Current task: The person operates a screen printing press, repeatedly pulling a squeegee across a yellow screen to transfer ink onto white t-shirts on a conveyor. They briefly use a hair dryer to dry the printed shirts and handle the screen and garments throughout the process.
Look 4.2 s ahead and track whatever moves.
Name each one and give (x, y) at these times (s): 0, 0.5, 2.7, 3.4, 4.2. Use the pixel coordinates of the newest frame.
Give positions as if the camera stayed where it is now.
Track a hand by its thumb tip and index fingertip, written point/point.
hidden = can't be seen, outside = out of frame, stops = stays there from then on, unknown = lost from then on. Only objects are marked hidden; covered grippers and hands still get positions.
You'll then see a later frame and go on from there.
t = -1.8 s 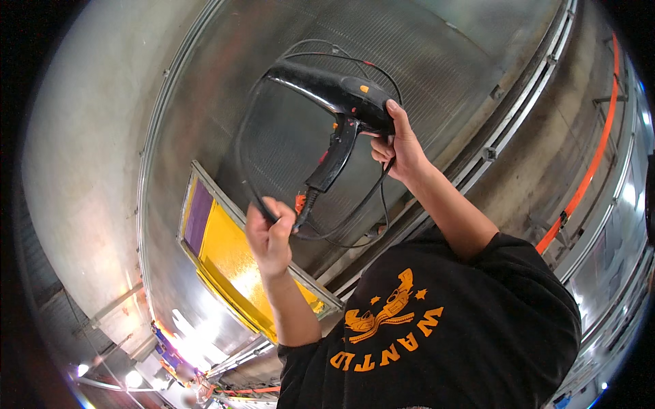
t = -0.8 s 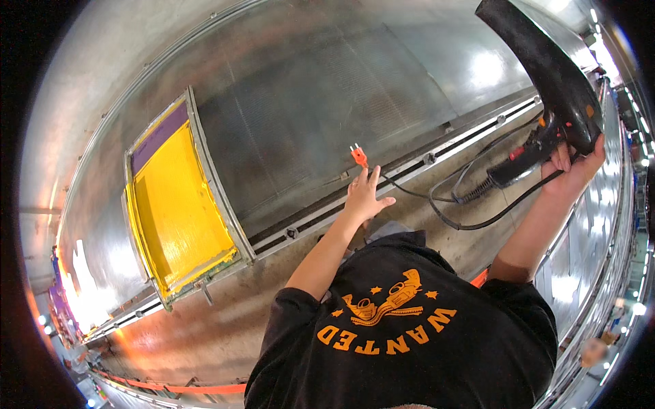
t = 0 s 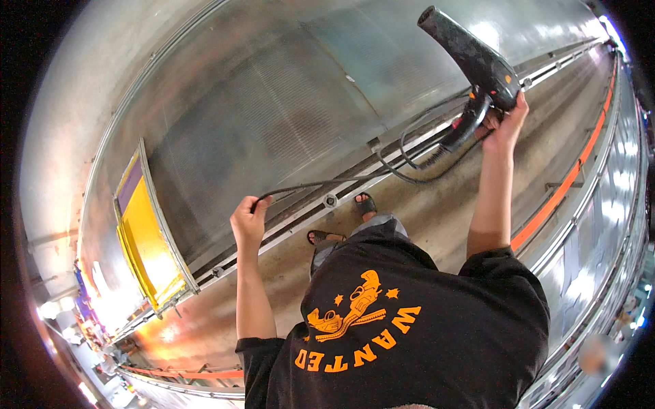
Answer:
black hair dryer with cord: (483, 74) (452, 107) (337, 78) (206, 378) (178, 370)
left hand: (269, 197)/(262, 205) (272, 169)/(279, 177) (299, 196)/(296, 181) (242, 355)/(245, 351) (204, 354)/(203, 351)
right hand: (526, 96)/(499, 99) (482, 118)/(467, 124) (370, 136)/(367, 127) (227, 378)/(218, 374) (180, 367)/(184, 364)

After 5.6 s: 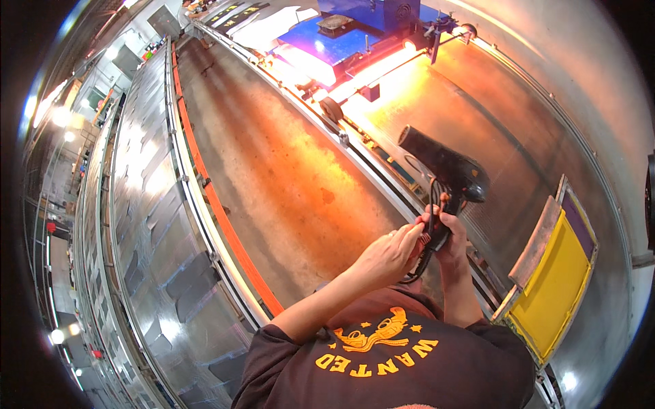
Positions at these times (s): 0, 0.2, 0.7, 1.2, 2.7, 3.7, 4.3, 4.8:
black hair dryer with cord: (450, 174) (460, 169) (438, 191) (432, 234) outside outside outside (316, 0)
left hand: (417, 257)/(422, 236) (415, 246)/(423, 223) (384, 263)/(408, 252) (327, 158)/(329, 159) (255, 213)/(256, 219) (231, 165)/(231, 172) (219, 145)/(219, 151) (229, 118)/(231, 123)
right hand: (448, 221)/(436, 205) (452, 218)/(452, 191) (431, 258)/(448, 233) (434, 304)/(460, 288) (305, 21)/(325, 18) outside outside (321, 4)/outside

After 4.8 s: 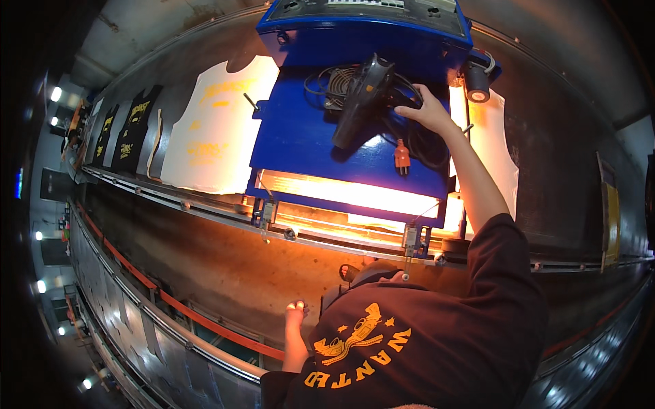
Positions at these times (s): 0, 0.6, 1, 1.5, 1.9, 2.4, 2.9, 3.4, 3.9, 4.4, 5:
black hair dryer with cord: (366, 97) (368, 106) (374, 112) (366, 105) (365, 105) (377, 114) (356, 90) stops
left hand: (301, 301)/(303, 302) (314, 298)/(315, 300) (302, 297)/(304, 305) (366, 139)/(340, 119) (392, 127)/(357, 121) (418, 138)/(392, 142) (424, 251)/(416, 250) (474, 288)/(464, 289) (424, 323)/(424, 322) (410, 327)/(412, 326) (356, 343)/(359, 341)
right hand: (398, 111)/(410, 88) (423, 128)/(446, 104) (402, 228)/(402, 221) (454, 281)/(453, 273) (478, 274)/(475, 268) (492, 265)/(489, 259) (511, 275)/(509, 269) (504, 279)/(501, 276) (509, 268)/(510, 263) (472, 295)/(468, 292) (404, 322)/(401, 319)

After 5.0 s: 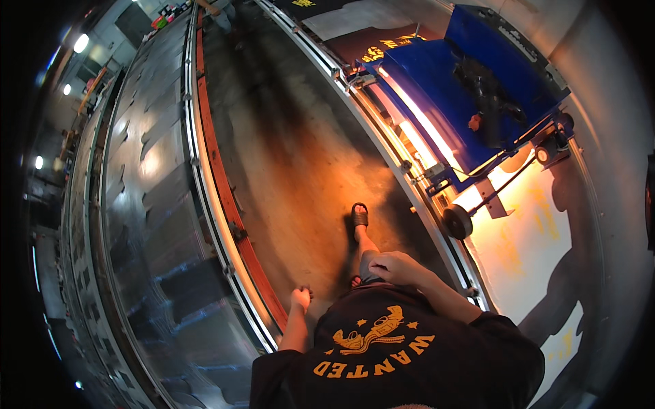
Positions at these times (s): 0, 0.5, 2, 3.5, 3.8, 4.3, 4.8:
left hand: (308, 284)/(311, 287) (287, 265)/(288, 272) (364, 278)/(359, 276) (396, 306)/(389, 301) (383, 282)/(372, 278) (399, 277)/(388, 275) (415, 270)/(411, 275)
right hand: (374, 270)/(373, 268) (326, 166)/(327, 167) (409, 373)/(411, 371) (400, 383)/(399, 383) (406, 383)/(404, 384) (417, 369)/(415, 369) (503, 365)/(499, 355)

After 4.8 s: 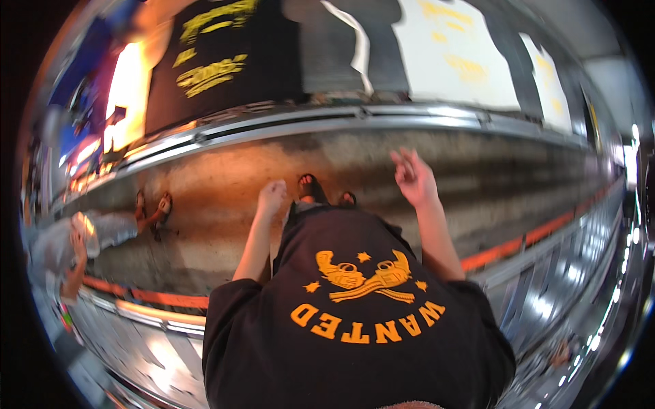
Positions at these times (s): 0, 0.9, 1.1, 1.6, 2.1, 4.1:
left hand: (281, 183)/(286, 187) (386, 144)/(376, 153) (401, 148)/(396, 160) (461, 171)/(454, 176) (507, 185)/(500, 185) (555, 120)/(552, 108)
right hand: (416, 154)/(403, 152) (422, 165)/(398, 161) (435, 186)/(426, 187) (497, 208)/(487, 215) (526, 205)/(523, 202) (558, 214)/(556, 215)

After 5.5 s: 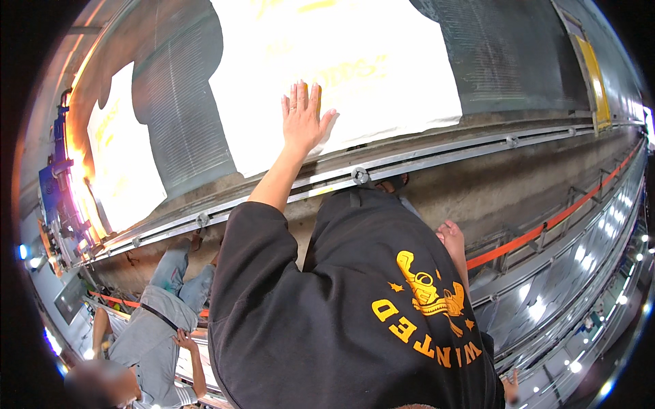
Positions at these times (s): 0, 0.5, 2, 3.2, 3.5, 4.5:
wooden-handled squeegee: hidden hidden (590, 73) (590, 73) (590, 73) (604, 86)
left hand: (334, 112)/(315, 85) (334, 107)/(312, 83) (586, 132)/(586, 131) (586, 97)/(580, 96) (585, 87)/(578, 91) (597, 103)/(592, 111)
right hand: (442, 225)/(445, 221) (438, 236)/(437, 233) (530, 216)/(526, 215) (608, 146)/(605, 145) (617, 133)/(614, 130) (616, 99)/(609, 101)

